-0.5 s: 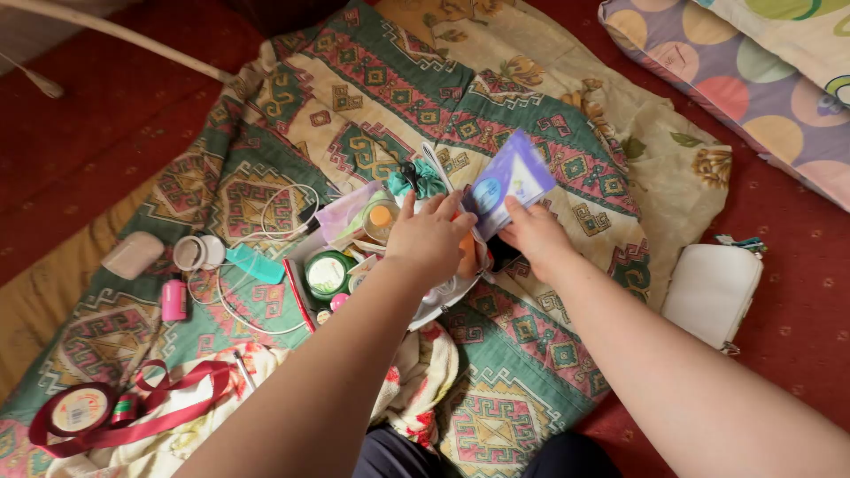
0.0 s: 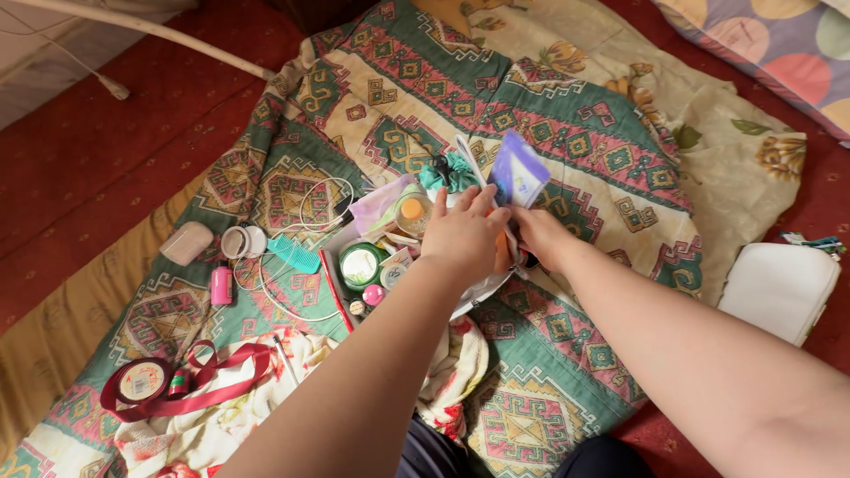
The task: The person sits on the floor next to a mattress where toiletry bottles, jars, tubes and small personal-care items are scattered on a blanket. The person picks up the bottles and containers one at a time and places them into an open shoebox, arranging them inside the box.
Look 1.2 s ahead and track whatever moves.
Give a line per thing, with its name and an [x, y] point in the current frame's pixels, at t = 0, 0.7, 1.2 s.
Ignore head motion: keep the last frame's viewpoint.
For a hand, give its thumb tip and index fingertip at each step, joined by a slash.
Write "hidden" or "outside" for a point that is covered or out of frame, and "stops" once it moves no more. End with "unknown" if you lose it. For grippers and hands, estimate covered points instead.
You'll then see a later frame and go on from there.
purple and white wipes packet: [519, 173] [531, 185] [561, 184]
left hand: [483, 242]/[504, 212] [500, 241]/[512, 210] [467, 226]/[475, 176]
right hand: [505, 205]/[493, 218] [533, 207]/[532, 193] [554, 216]/[542, 224]

